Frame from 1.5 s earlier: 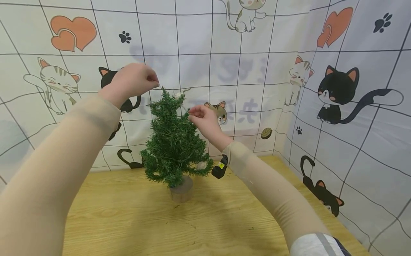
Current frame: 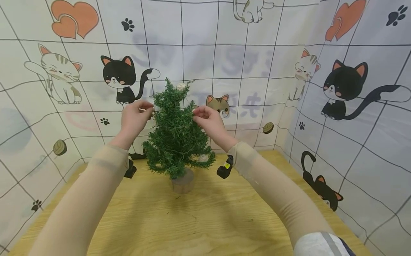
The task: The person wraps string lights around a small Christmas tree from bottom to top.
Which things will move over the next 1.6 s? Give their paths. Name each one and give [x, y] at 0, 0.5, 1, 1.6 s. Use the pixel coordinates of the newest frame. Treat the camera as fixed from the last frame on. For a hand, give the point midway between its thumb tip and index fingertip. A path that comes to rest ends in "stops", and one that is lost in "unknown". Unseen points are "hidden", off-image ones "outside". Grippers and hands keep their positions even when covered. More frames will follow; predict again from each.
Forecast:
left hand: [156, 108] [158, 121] [158, 122] [155, 118]

